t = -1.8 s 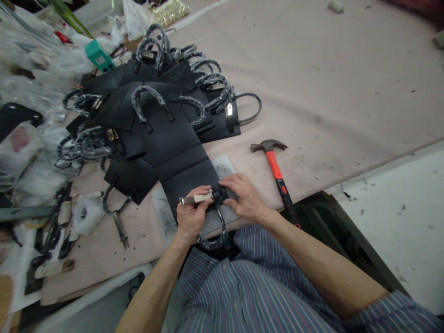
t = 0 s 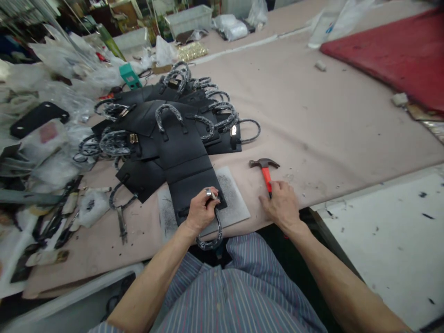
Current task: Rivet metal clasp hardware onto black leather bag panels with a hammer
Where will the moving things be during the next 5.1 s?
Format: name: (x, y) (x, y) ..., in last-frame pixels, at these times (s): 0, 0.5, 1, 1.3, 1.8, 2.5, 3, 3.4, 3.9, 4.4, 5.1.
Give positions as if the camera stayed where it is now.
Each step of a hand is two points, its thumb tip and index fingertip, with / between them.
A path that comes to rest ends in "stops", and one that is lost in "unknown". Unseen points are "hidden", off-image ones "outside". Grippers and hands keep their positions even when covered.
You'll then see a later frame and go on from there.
wide two-prong metal punch: (210, 195) (208, 198) (207, 197) (209, 197) (210, 199) (156, 184) (133, 217) (135, 211) (127, 217) stops
left hand: (216, 200)/(217, 198) (216, 201)/(217, 201) (216, 201)/(217, 201) (217, 202)/(218, 202) (216, 201)/(218, 201) (164, 183)/(167, 189) (151, 213)/(151, 212) (155, 214)/(156, 212) (169, 213)/(171, 211) (186, 216)/(189, 216) (178, 223)/(189, 219)
right hand: (261, 195)/(265, 185) (269, 180)/(268, 191) (316, 201)/(301, 210) (257, 209)/(268, 221) (271, 186)/(273, 197) (222, 208)/(216, 195) (220, 208)/(215, 196) (220, 208)/(215, 196) (217, 206)/(211, 200) (212, 203)/(210, 205) (223, 205)/(209, 203)

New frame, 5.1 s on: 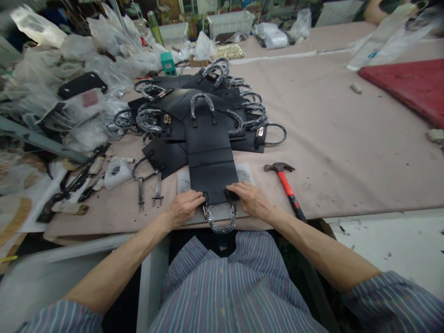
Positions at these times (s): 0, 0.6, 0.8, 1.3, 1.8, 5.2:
narrow two-prong metal punch: (141, 193) (141, 193) (141, 193) (139, 191) (138, 181) hidden
left hand: (195, 202)/(205, 201) (170, 190)/(171, 191) (171, 195)/(173, 194) (146, 192)/(137, 197) (149, 183)/(144, 185) unknown

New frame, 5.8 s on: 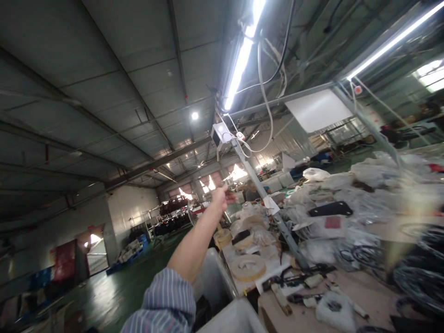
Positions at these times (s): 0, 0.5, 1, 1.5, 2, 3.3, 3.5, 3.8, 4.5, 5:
left hand: (228, 182)/(230, 186) outside outside outside outside unknown

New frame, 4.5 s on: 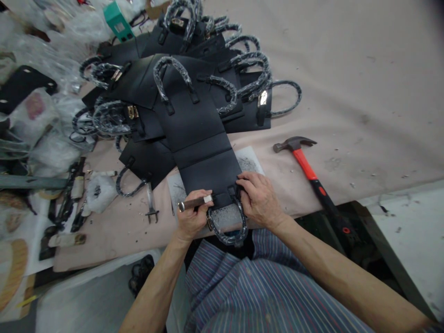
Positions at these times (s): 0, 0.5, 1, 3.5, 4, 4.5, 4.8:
black leather bag panel with handles and clasp: (199, 144) (200, 146) (198, 146) hidden hidden (211, 142) (200, 146)
narrow two-prong metal punch: (197, 203) (200, 200) (201, 195) hidden hidden (208, 194) (198, 196)

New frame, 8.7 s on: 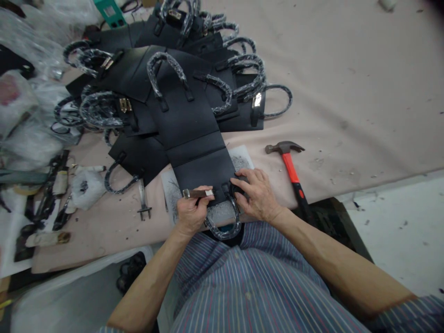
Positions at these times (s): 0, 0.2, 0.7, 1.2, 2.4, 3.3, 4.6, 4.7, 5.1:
black leather bag panel with handles and clasp: (195, 142) (195, 142) (195, 142) (193, 142) (196, 177) (196, 173) (191, 189) (191, 192) (194, 196)
narrow two-prong metal punch: (198, 193) (196, 192) (192, 193) (185, 189) (197, 205) (198, 208) (190, 225) stops
left hand: (210, 194)/(211, 192) (208, 193)/(210, 191) (205, 193)/(205, 190) (199, 191)/(199, 187) (211, 207)/(208, 205) (212, 215)/(210, 211) (209, 236)/(207, 220) (208, 239)/(207, 223) (205, 235)/(207, 225)
right hand: (237, 194)/(231, 182) (237, 194)/(231, 182) (238, 194)/(231, 182) (238, 194)/(231, 182) (227, 240)/(225, 234) (224, 236)/(225, 221) (228, 254)/(222, 230) (226, 255)/(221, 229) (226, 263)/(214, 234)

